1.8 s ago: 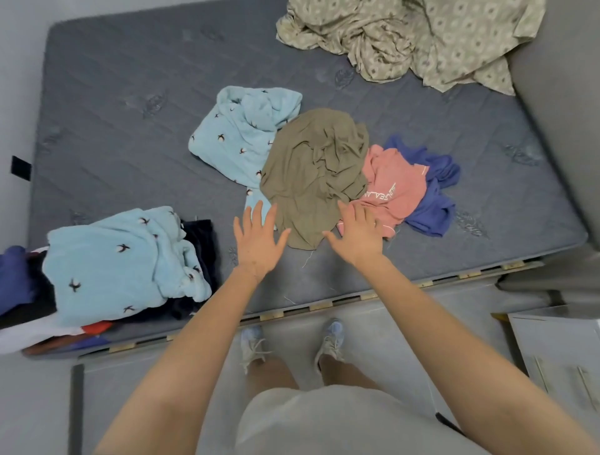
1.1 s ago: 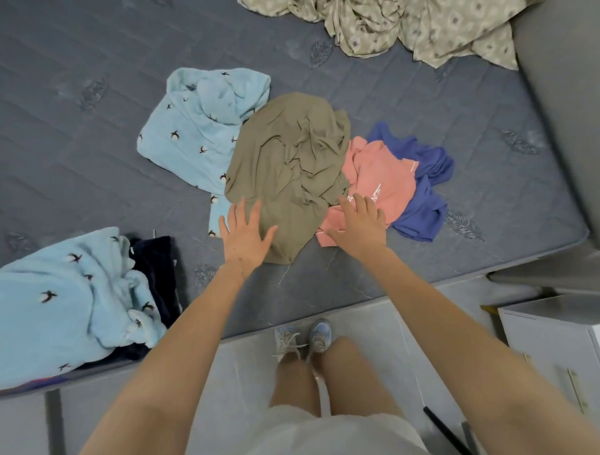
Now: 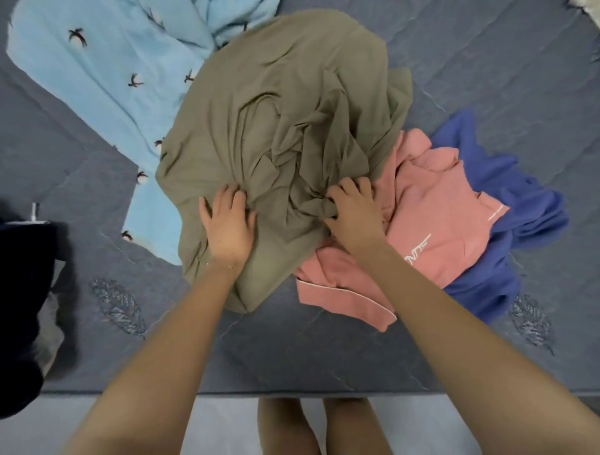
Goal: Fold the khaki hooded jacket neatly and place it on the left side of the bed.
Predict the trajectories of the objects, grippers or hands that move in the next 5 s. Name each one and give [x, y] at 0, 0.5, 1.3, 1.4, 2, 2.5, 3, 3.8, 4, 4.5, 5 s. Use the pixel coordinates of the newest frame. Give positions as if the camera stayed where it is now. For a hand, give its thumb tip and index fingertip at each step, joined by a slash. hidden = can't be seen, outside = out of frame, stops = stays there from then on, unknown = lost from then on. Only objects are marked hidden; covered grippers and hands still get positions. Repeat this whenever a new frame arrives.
khaki hooded jacket: [281, 150] [255, 206] [145, 413] outside [172, 392] [157, 384] [35, 407] [187, 362] [209, 316] [222, 356] outside
left hand: [249, 213]/[241, 204] [90, 146]/[79, 191] unknown
right hand: [327, 220]/[334, 203] [300, 155]/[323, 163] unknown

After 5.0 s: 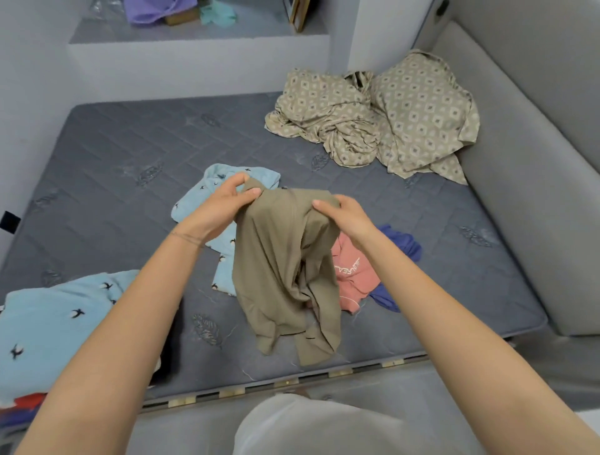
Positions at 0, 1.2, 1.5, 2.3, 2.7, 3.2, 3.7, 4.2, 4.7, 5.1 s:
khaki hooded jacket: [288, 263] [289, 280] [285, 280] [287, 282] [289, 276] [293, 274] [297, 255] [293, 250] [313, 247] [318, 243]
left hand: [260, 188]/[255, 191] [253, 215]/[238, 205] [246, 216]/[241, 208] [308, 234]/[306, 223] [341, 230]/[345, 221] [356, 210]/[351, 218] [386, 228]/[383, 232] [382, 226]/[378, 229] [416, 241]/[412, 241] [422, 235]/[425, 237]
right hand: [312, 204]/[312, 208] [312, 201]/[315, 200] [307, 209]/[305, 202] [341, 236]/[350, 239] [350, 233]/[346, 233] [359, 243]/[366, 252] [389, 232]/[394, 241] [401, 246]/[404, 247] [426, 249]/[426, 252] [423, 260]/[421, 265]

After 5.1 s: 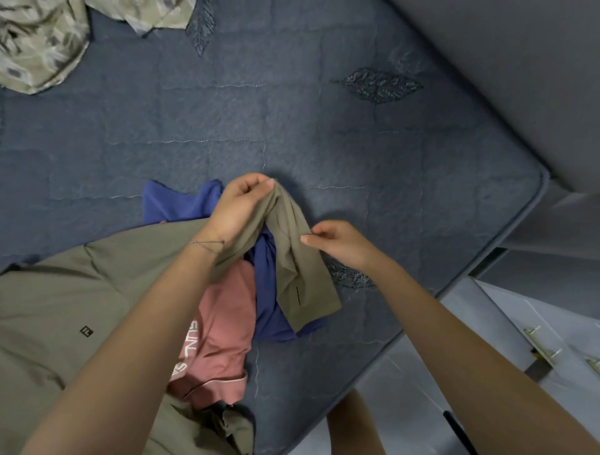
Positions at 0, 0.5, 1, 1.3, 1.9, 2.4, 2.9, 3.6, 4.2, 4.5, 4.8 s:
khaki hooded jacket: [84, 352] [93, 347] [64, 389] [92, 412] [92, 412] [84, 435] [68, 441] [107, 410] [71, 443] outside outside
left hand: [271, 183]/[277, 192] [280, 190]/[284, 192] [223, 239]/[212, 208] [133, 308]/[119, 280] outside outside outside outside outside outside outside
right hand: [301, 236]/[305, 243] [353, 175]/[357, 176] [264, 226]/[278, 195] [170, 287]/[191, 240] [41, 408]/[22, 361] outside outside outside outside outside outside

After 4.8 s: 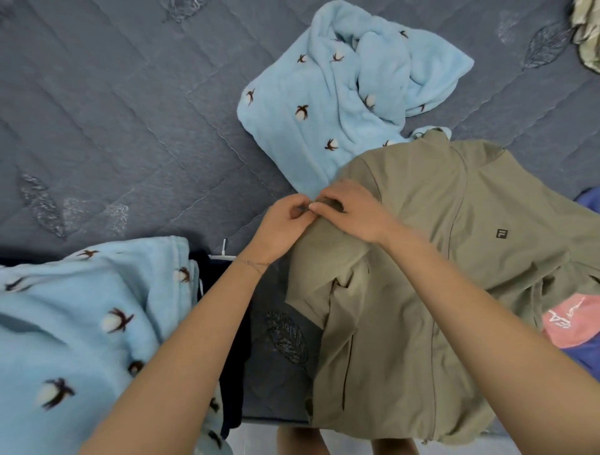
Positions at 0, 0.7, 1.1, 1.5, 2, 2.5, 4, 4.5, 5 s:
khaki hooded jacket: [427, 291] [425, 295] [423, 295] [421, 292] [415, 282] [400, 270] [416, 276] [416, 276] [410, 279]
left hand: [320, 208]/[310, 222] [309, 208]/[288, 219] [261, 236]/[249, 234] [252, 219]/[244, 218] [206, 181]/[194, 189] [144, 164]/[124, 171] [366, 335]/[354, 293] [427, 388]/[418, 348] [488, 431]/[458, 388]
right hand: [308, 205]/[318, 212] [306, 186]/[310, 189] [289, 181]/[304, 194] [266, 189]/[286, 199] [215, 182]/[233, 189] [169, 166]/[180, 174] [397, 343]/[416, 301] [462, 384]/[494, 352] [494, 400]/[489, 373]

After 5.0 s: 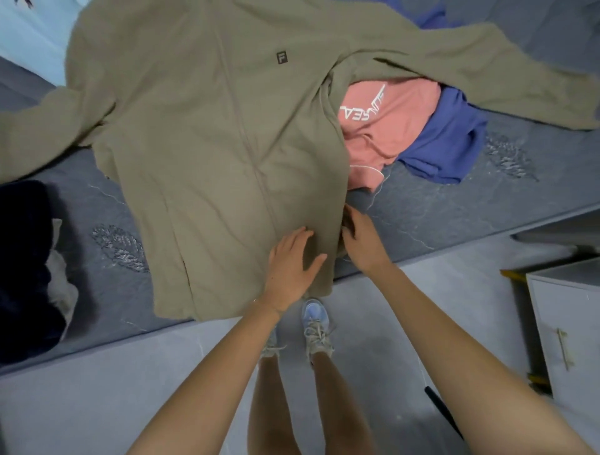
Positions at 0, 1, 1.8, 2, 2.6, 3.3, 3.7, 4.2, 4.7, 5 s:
khaki hooded jacket: [239, 150] [236, 155] [255, 149] [255, 149] [255, 149] [255, 149] [217, 128] [156, 103] [207, 127] [212, 130]
left hand: [325, 252]/[310, 233] [339, 251]/[327, 215] [242, 177]/[215, 129] [161, 132]/[123, 78] outside outside outside outside outside [14, 36]/[21, 55]
right hand: [343, 229]/[340, 210] [414, 254]/[414, 273] [283, 154]/[302, 103] [194, 116]/[209, 61] outside outside outside outside outside [31, 84]/[52, 35]

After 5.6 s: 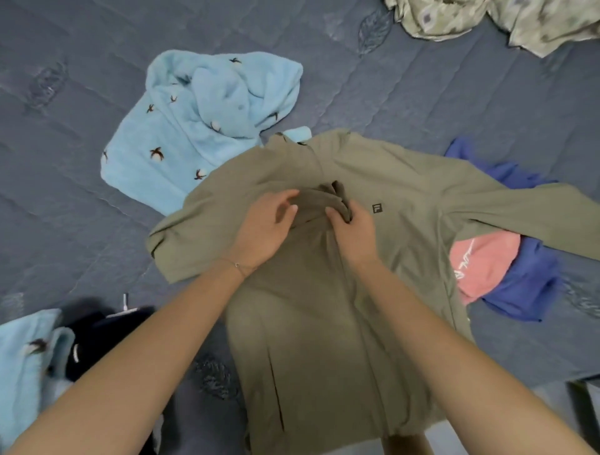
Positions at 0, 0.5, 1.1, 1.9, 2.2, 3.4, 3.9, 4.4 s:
khaki hooded jacket: [337, 286] [367, 279] [394, 269] [394, 269] [415, 214] [333, 269] [329, 281] [339, 281]
left hand: [295, 205]/[298, 192] [374, 225]/[375, 193] [475, 225]/[474, 193] [593, 238]/[595, 213] [584, 240]/[589, 217] [455, 173]/[452, 177] [254, 202]/[263, 219] [225, 225]/[211, 222]
right hand: [328, 209]/[331, 215] [411, 204]/[411, 204] [501, 223]/[521, 199] outside outside [484, 198]/[474, 183] [336, 222]/[347, 193] [304, 214]/[314, 184]

